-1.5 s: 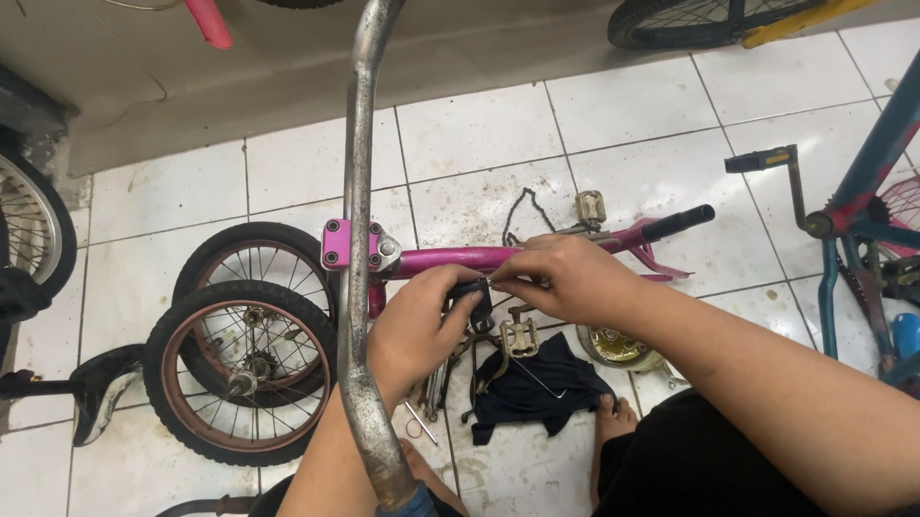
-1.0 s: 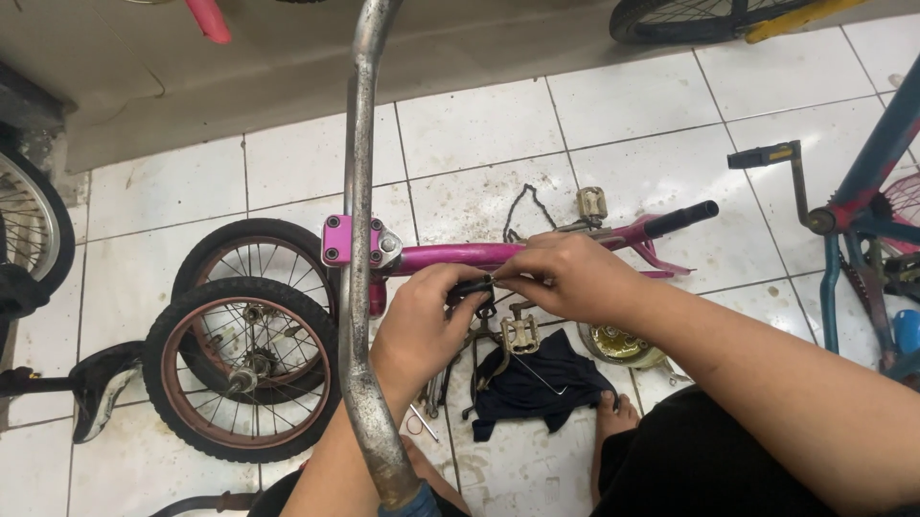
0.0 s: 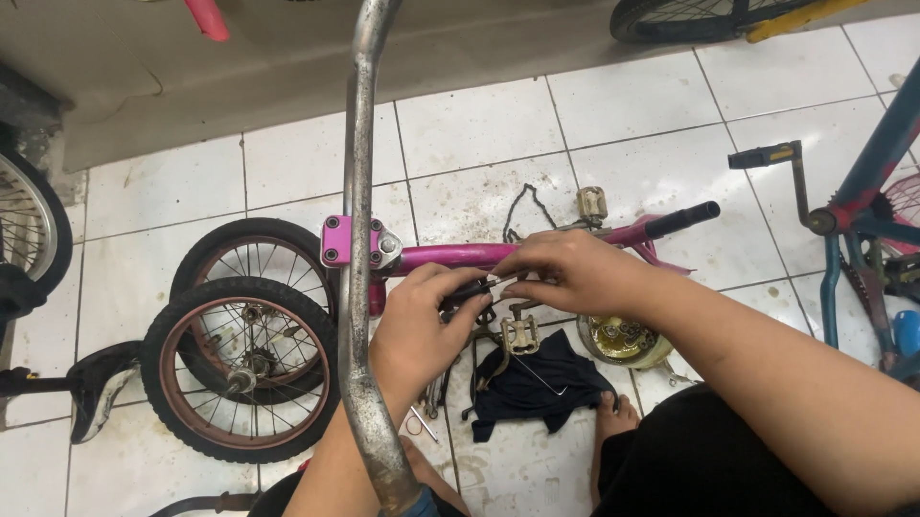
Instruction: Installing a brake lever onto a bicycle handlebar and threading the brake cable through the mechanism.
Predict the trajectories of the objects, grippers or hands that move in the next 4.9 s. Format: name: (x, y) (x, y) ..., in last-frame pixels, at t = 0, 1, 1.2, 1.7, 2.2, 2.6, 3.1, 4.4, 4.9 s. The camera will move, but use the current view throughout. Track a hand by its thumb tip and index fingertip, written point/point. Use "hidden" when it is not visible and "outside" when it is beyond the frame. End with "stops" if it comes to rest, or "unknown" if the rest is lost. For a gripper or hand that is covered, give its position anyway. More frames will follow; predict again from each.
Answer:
black brake lever with cable: (471, 290) (490, 282) (497, 278) (520, 300) (517, 311) (502, 305) (501, 266) (515, 237) (539, 221)
left hand: (484, 304)/(484, 272) (493, 295)/(484, 258) (501, 292)/(498, 259) (512, 305)/(519, 273) (509, 311)/(520, 283) (497, 316)/(498, 259) (462, 366)/(451, 351) (487, 326)/(478, 322) (500, 328)/(490, 320)
right hand: (515, 288)/(500, 276) (510, 299)/(514, 288) (522, 276)/(516, 292) (549, 290)/(542, 280) (540, 297)/(529, 291) (523, 302)/(508, 291) (533, 265)/(518, 254) (551, 240)/(531, 229) (570, 224)/(558, 212)

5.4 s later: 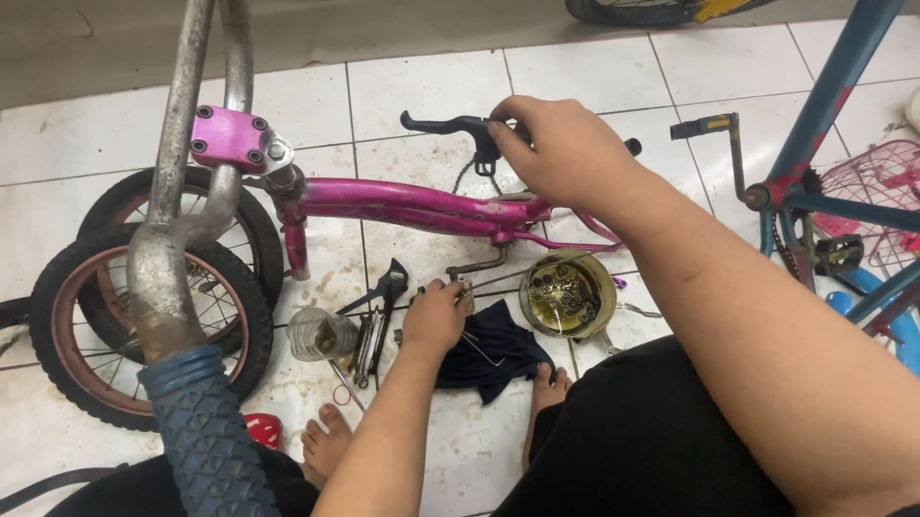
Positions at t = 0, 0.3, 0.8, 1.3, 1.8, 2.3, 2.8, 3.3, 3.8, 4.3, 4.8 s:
black brake lever with cable: (467, 131) (440, 100) (384, 168) (373, 199) (381, 193) (359, 176) (379, 172) (381, 191) (380, 190) (379, 185) (373, 184)
rusty metal brake caliper: (411, 323) (407, 323) (360, 317) (349, 315) (357, 304) (354, 306) (349, 307) (348, 300) (350, 278) (352, 254) (351, 323)
left hand: (468, 302)/(461, 291) (434, 294)/(425, 285) (381, 288)/(384, 269) (391, 270)/(367, 207) (395, 254)/(390, 202) (398, 252)/(395, 206) (396, 250)/(384, 204) (384, 245)/(389, 223) (376, 247)/(384, 229) (378, 242)/(381, 219) (375, 243)/(380, 230)
right hand: (499, 132)/(498, 128) (477, 113)/(465, 107) (426, 188)/(396, 179) (419, 256)/(398, 194) (414, 227)/(388, 184) (414, 210)/(365, 172) (419, 233)/(389, 205) (420, 229)/(413, 221) (420, 225)/(414, 220) (418, 218)/(412, 217) (412, 221)/(409, 214)

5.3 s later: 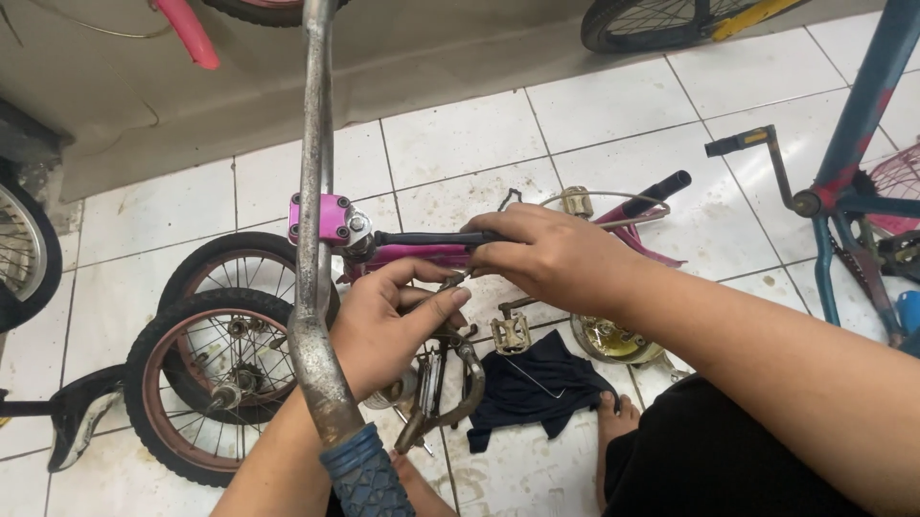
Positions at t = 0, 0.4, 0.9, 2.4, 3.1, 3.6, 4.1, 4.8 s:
black brake lever with cable: (443, 238) (442, 236) (452, 240) (470, 247) (460, 250) (461, 249) (461, 244) (543, 115)
rusty metal brake caliper: (448, 376) (436, 343) (437, 335) (414, 360) (412, 355) (419, 354) (421, 356) (474, 374)
left hand: (453, 299)/(452, 283) (457, 301)/(451, 279) (448, 327)/(445, 296) (405, 252)/(413, 262) (398, 247)/(414, 258) (395, 246)/(418, 261) (397, 247)/(420, 264) (484, 379)/(488, 373)
right hand: (480, 264)/(476, 256) (478, 267)/(476, 257) (502, 255)/(471, 243) (523, 245)/(511, 233) (480, 290)/(478, 243) (476, 279)/(478, 260) (477, 274)/(481, 254) (550, 153)/(551, 151)

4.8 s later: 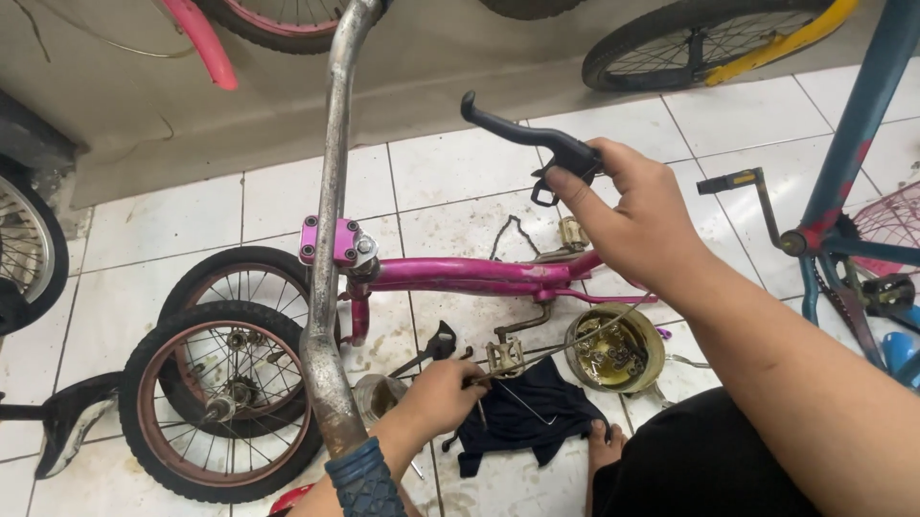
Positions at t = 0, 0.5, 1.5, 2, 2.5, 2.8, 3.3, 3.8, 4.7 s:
black brake lever with cable: (546, 144) (495, 173) (506, 56) (534, 88) (565, 58) (538, 112) (466, 202) (415, 297) hidden
rusty metal brake caliper: (469, 388) (471, 384) (469, 363) (441, 393) (463, 387) (465, 383) (488, 357) stops
left hand: (478, 394)/(482, 388) (483, 382)/(492, 376) (477, 348)/(481, 339) (466, 345)/(463, 337) (493, 358)/(479, 358) (503, 359)/(488, 346) (434, 349)/(422, 328) (416, 411)/(378, 345) (390, 347)/(285, 296)
right hand: (552, 179)/(552, 177) (522, 202)/(532, 161) (535, 80)/(525, 19) (553, 103)/(546, 77) (578, 79)/(568, 48) (566, 108)/(547, 86) (493, 187)/(467, 162) (430, 281)/(415, 257) (631, 234)/(663, 172)

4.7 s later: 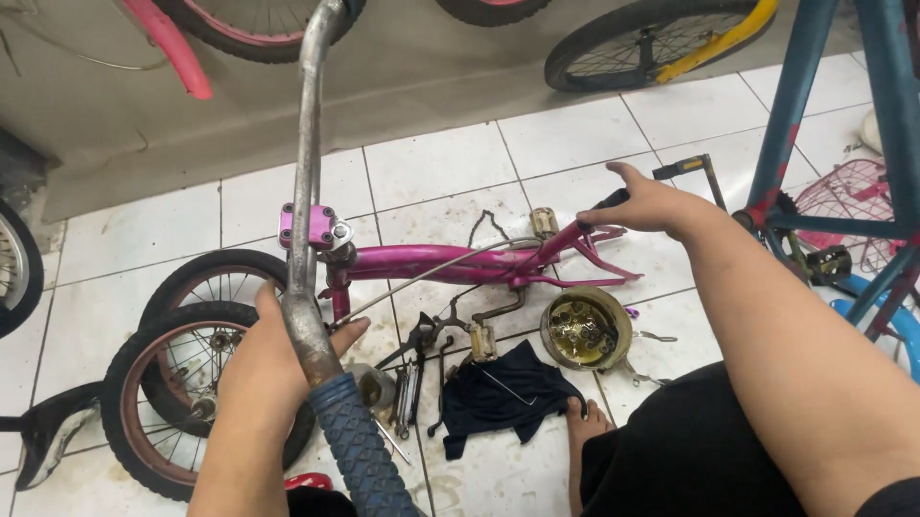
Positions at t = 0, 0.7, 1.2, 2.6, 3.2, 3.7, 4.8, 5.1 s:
black brake lever with cable: hidden (366, 295) (371, 277) (403, 232) (412, 279) (493, 284) (485, 269) (476, 270)
pink bicycle frame with handlebar: (438, 264) (453, 265) (460, 262) (470, 211) (455, 223) (467, 223) stops
left hand: (367, 329)/(269, 289) (373, 254)/(349, 266) (351, 245)/(348, 267) (390, 206)/(385, 218) (428, 275)/(419, 264) (502, 287)/(508, 279) (487, 274)/(483, 262) (479, 272)/(457, 258)
right hand: (584, 223)/(611, 168) (567, 191)/(595, 206) (561, 207)/(569, 215) (572, 154)/(581, 165) (546, 209)/(589, 177) (552, 271)/(548, 252) (488, 243)/(482, 242) (476, 248)/(472, 238)

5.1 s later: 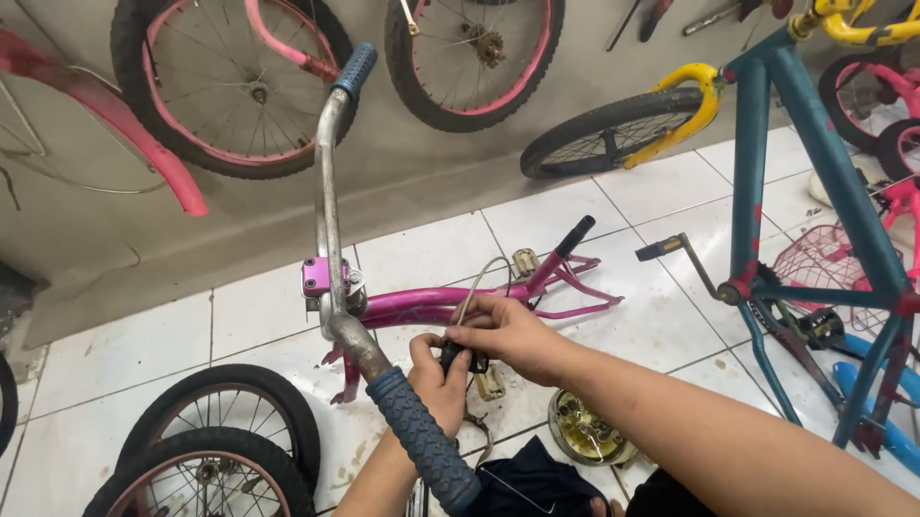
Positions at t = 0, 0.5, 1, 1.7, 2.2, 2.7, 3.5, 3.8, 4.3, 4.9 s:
black brake lever with cable: (457, 356) (455, 348) (485, 392) (565, 383) (580, 380) (564, 388) (435, 432) (405, 456) (393, 421) (400, 404)
rusty metal brake caliper: (479, 435) (479, 435) hidden hidden (458, 436) (458, 452) (402, 498) stops
left hand: (461, 357)/(438, 344) (476, 348)/(436, 323) (403, 407)/(407, 396) (471, 352)/(399, 301) (435, 289)/(443, 296) (352, 344)/(362, 353) (379, 397)/(370, 405) (397, 430)/(346, 381) (376, 418)/(307, 376) (379, 393)/(368, 372)
right hand: (455, 336)/(450, 327) (445, 321)/(449, 309) (462, 351)/(458, 336) (543, 336)/(528, 315) (554, 329)/(532, 317) (532, 360)/(505, 360) (397, 405)/(389, 385) (371, 412)/(363, 387) (389, 372)/(361, 378) (394, 424)/(368, 356)

